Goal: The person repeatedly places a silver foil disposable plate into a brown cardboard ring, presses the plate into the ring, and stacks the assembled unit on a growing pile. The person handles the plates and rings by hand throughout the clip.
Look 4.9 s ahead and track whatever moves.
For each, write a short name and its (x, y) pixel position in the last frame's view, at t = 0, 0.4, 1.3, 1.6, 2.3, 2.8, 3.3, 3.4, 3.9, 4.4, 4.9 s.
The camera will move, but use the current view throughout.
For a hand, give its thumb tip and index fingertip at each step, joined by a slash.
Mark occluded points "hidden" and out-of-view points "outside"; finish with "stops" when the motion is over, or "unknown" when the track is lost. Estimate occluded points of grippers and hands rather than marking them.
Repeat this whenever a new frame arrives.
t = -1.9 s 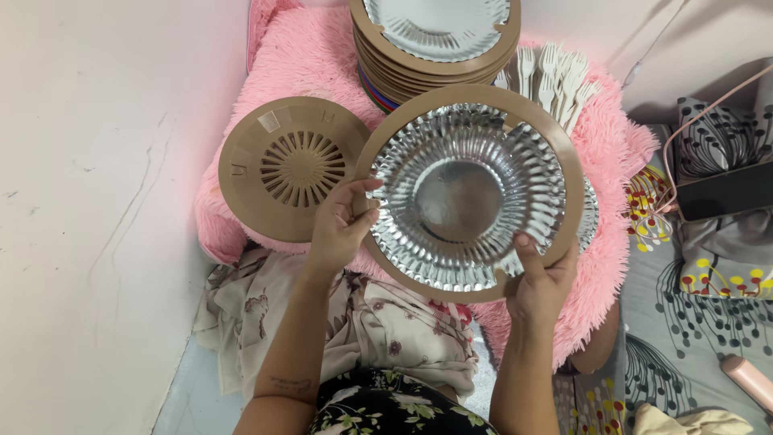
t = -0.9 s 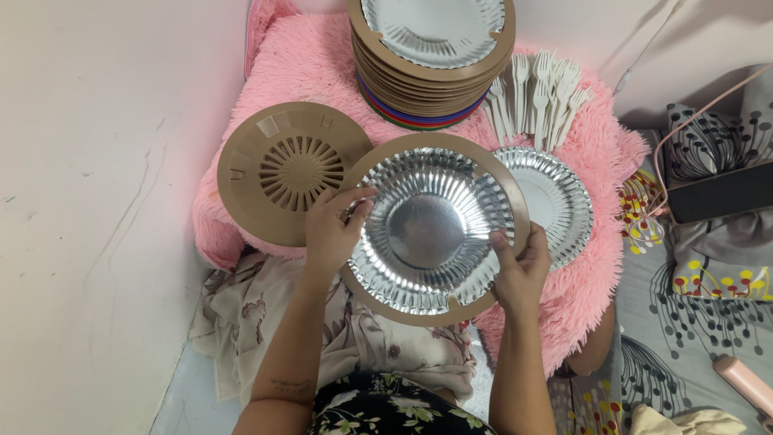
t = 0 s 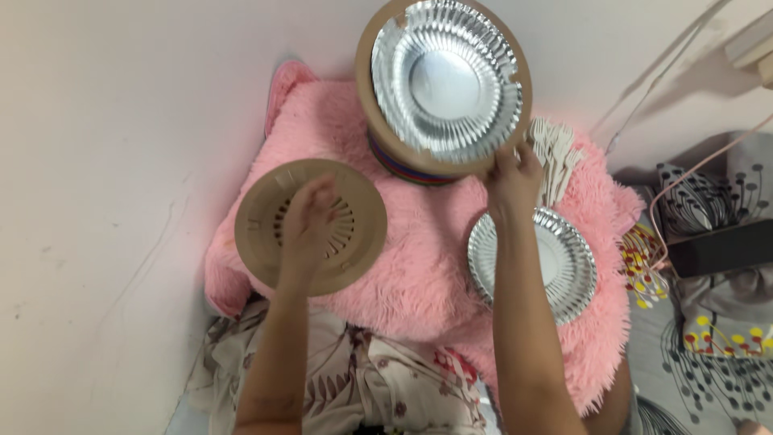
brown plate holder lined with a foil plate: (443, 85) (439, 74) (432, 67) stops
brown slotted plate holder: (314, 226) (314, 226) (314, 226) (306, 209) (323, 210) (430, 234) (427, 236) (429, 240) (432, 252) (456, 199) (447, 209)
silver foil plate: (540, 265) (540, 265) (540, 265) (522, 247) (541, 218) (431, 232) (427, 235) (430, 236) (430, 252) (457, 200) (447, 209)
left hand: (321, 193)/(325, 179) (391, 74)/(365, 45) (334, 115)/(305, 88) (253, 206)/(225, 198) (254, 193)/(262, 193) (347, 206)/(352, 204) (357, 212)/(354, 201) (354, 214)/(351, 200) (369, 240)/(366, 207) (396, 263)/(385, 238) (378, 246)/(385, 238)
right hand: (504, 149)/(499, 145) (479, 123)/(495, 122) (522, 157)/(549, 139) (563, 247)/(590, 238) (605, 250)/(620, 239) (514, 248)/(517, 236) (491, 250)/(508, 231) (492, 250)/(525, 219) (481, 261)/(500, 228) (484, 253)/(508, 243) (482, 261)/(535, 261)

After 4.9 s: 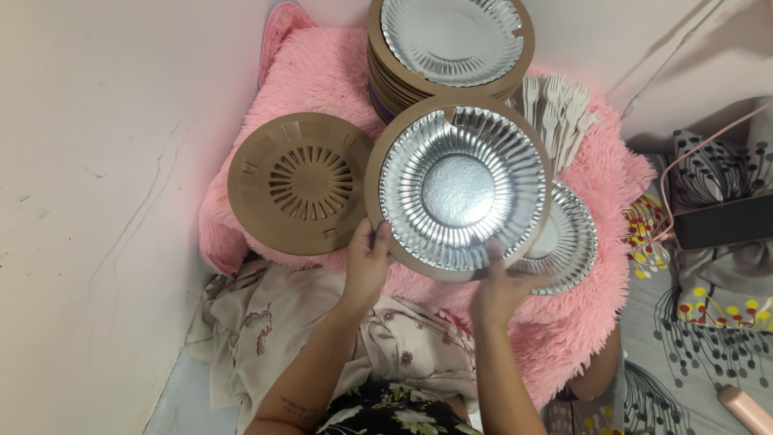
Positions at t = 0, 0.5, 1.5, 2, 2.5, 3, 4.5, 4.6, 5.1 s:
brown slotted plate holder: (458, 188) (450, 202) (446, 197) (441, 201) (439, 200) (439, 199) (501, 159) (506, 161) (493, 174)
silver foil plate: (460, 190) (457, 202) (447, 202) (441, 206) (438, 206) (438, 203) (497, 167) (501, 170) (492, 176)
left hand: (385, 224)/(393, 216) (395, 227)/(400, 224) (369, 211)/(359, 216) (369, 202)/(363, 202) (370, 193)/(364, 201) (377, 175)/(354, 147) (416, 230)/(434, 229) (432, 238)/(444, 236) (412, 229)/(419, 214)
right hand: (493, 246)/(547, 248) (414, 256)/(414, 229) (504, 232)/(524, 211) (488, 244)/(507, 233) (482, 247)/(503, 233) (494, 245)/(505, 230) (464, 259)/(471, 254) (461, 258)/(468, 251) (518, 251)/(542, 237)

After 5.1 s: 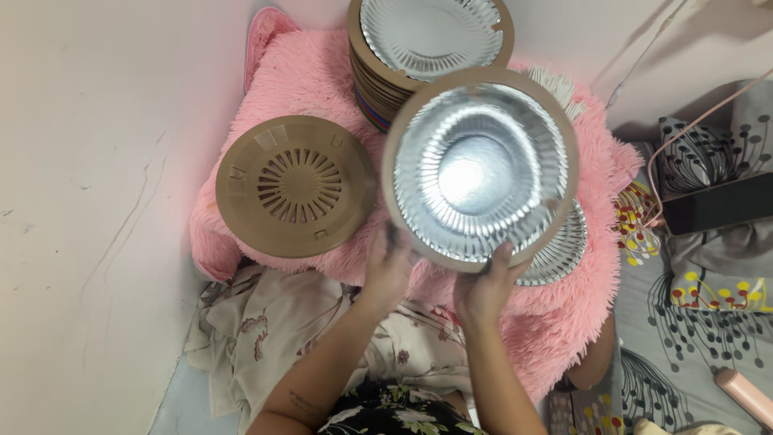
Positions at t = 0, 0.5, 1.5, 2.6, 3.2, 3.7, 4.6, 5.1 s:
brown slotted plate holder: (479, 170) (468, 189) (477, 201) (479, 202) (443, 215) (433, 195) (432, 18) (432, 47)
silver foil plate: (477, 173) (467, 193) (478, 206) (475, 206) (441, 217) (432, 197) (432, 14) (432, 46)
left hand: (402, 229)/(408, 214) (387, 222)/(393, 218) (397, 235)/(407, 224) (402, 230)/(388, 210) (370, 206)/(366, 208) (358, 184)/(352, 172) (272, 199)/(267, 188) (407, 127)/(428, 81)
right hand: (506, 245)/(531, 230) (489, 243)/(538, 233) (416, 247)/(416, 218) (401, 270)/(403, 249) (513, 235)/(519, 236) (520, 223)/(519, 218) (447, 86)/(456, 67) (469, 153)/(489, 120)

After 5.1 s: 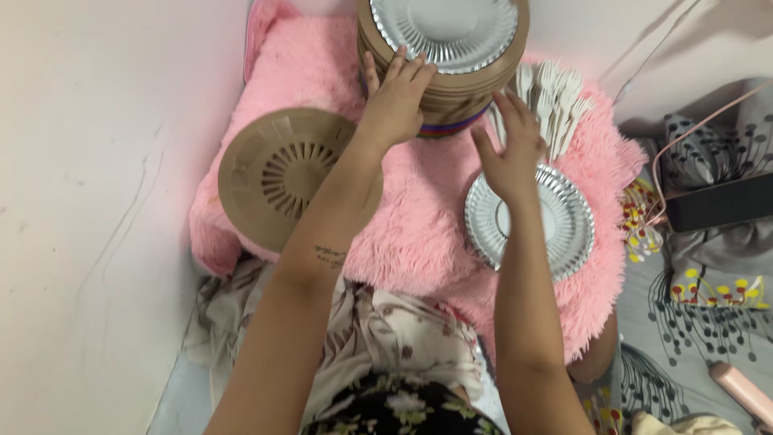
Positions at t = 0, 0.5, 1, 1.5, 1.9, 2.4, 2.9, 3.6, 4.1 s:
brown slotted plate holder: (443, 17) (445, 1) outside stops
silver foil plate: (443, 16) outside outside stops
brown slotted plate holder: (294, 178) (294, 178) (296, 153) (424, 201) (448, 221) (475, 209) (475, 209) (471, 212) (465, 214)
silver foil plate: (537, 222) (535, 202) (562, 193) (449, 216) (452, 232) (480, 223) (474, 222) (466, 223) (463, 220)
left hand: (412, 105)/(436, 55) (237, 167)/(183, 161) (219, 163)/(207, 151) (317, 177)/(339, 179) (379, 179)/(385, 177) (392, 170)/(403, 172) (411, 182)/(404, 161) (401, 195)/(390, 167) (393, 197)/(384, 170)
right hand: (476, 135)/(499, 101) (579, 221)/(603, 221) (617, 223)/(630, 226) (522, 208)/(525, 199) (520, 212)/(527, 201) (558, 216)/(571, 209) (547, 217)/(554, 209) (536, 216)/(572, 192) (539, 213)/(555, 207)

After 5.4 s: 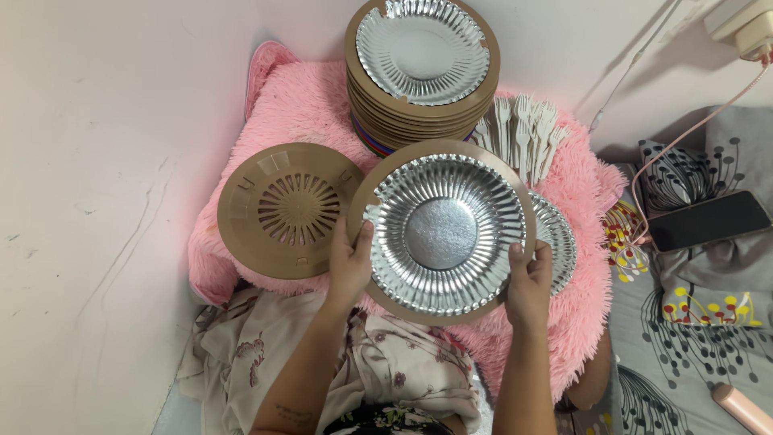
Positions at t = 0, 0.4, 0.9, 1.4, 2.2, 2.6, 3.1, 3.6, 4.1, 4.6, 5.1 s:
brown slotted plate holder: (441, 231) (441, 227) (447, 219) (476, 198) (432, 204) (439, 215) (434, 217) (445, 215) (460, 212) (472, 248) (460, 275)
silver foil plate: (442, 233) (444, 227) (447, 220) (476, 201) (433, 207) (443, 217) (438, 218) (449, 219) (463, 218) (472, 252) (459, 283)
left hand: (368, 225)/(368, 225) (363, 227)/(356, 210) (373, 227)/(364, 210) (399, 245)/(413, 241) (381, 245)/(381, 241) (384, 249)/(387, 242) (382, 249)/(388, 240) (389, 247)/(395, 239) (387, 243)/(397, 242) (395, 245)/(397, 240) (398, 242)/(396, 237)
right hand: (518, 246)/(519, 245) (521, 242)/(522, 247) (518, 245)/(524, 244) (523, 259)/(531, 255) (453, 255)/(488, 241) (401, 274)/(398, 244) (402, 269)/(397, 244) (398, 269)/(398, 247) (397, 271)/(399, 253) (424, 259)/(416, 250) (458, 216)/(483, 190)

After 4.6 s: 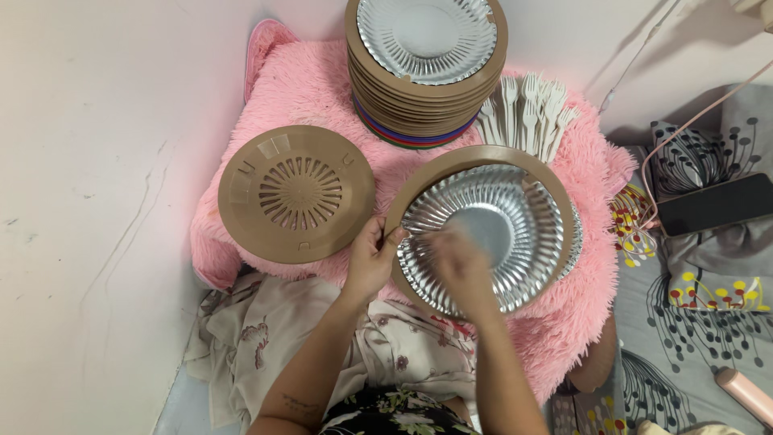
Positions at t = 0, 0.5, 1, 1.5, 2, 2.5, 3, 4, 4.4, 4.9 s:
brown slotted plate holder: (479, 232) (467, 260) (453, 264) (447, 259) (435, 264) (421, 222) (433, 216) (449, 228) (456, 240) (449, 233)
silver foil plate: (479, 237) (466, 268) (454, 271) (448, 263) (433, 267) (419, 225) (432, 218) (447, 229) (453, 240) (446, 234)
left hand: (401, 229)/(402, 224) (404, 226)/(402, 221) (406, 229)/(397, 210) (392, 212)/(392, 204) (379, 207)/(381, 183) (355, 208)/(352, 203) (360, 217)/(363, 204) (366, 211)/(376, 215) stops
right hand: (430, 243)/(422, 234) (466, 199)/(493, 172) (466, 204)/(495, 184) (493, 207)/(507, 185) (504, 223)/(507, 214) (495, 230)/(498, 226) (512, 225)/(513, 219) (418, 255)/(431, 230) (384, 266)/(386, 234) (383, 266)/(388, 234)

